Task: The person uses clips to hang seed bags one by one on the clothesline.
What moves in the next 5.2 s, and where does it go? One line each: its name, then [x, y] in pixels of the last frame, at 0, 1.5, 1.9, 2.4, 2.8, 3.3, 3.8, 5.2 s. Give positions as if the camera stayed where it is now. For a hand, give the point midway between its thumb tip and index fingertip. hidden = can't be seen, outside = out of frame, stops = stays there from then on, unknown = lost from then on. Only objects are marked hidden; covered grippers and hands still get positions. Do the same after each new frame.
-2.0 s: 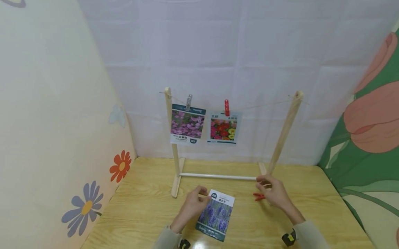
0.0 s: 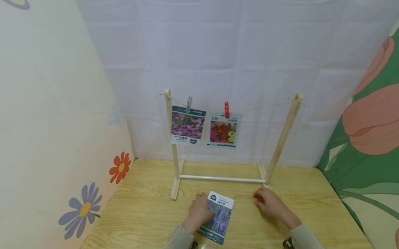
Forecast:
lavender seed packet: [216, 217] [217, 215] [220, 213] [225, 209] [228, 203] [232, 200] [238, 194] [249, 175]
red clothes clip: [257, 198] [257, 196] [261, 189] [265, 184] [269, 178] [274, 173] [284, 165] [286, 147]
left hand: [203, 208] [203, 199] [205, 198] [210, 195] [212, 192] [217, 188] [222, 184] [229, 167]
right hand: [247, 199] [247, 197] [248, 193] [252, 186] [257, 181] [263, 176] [272, 170] [277, 148]

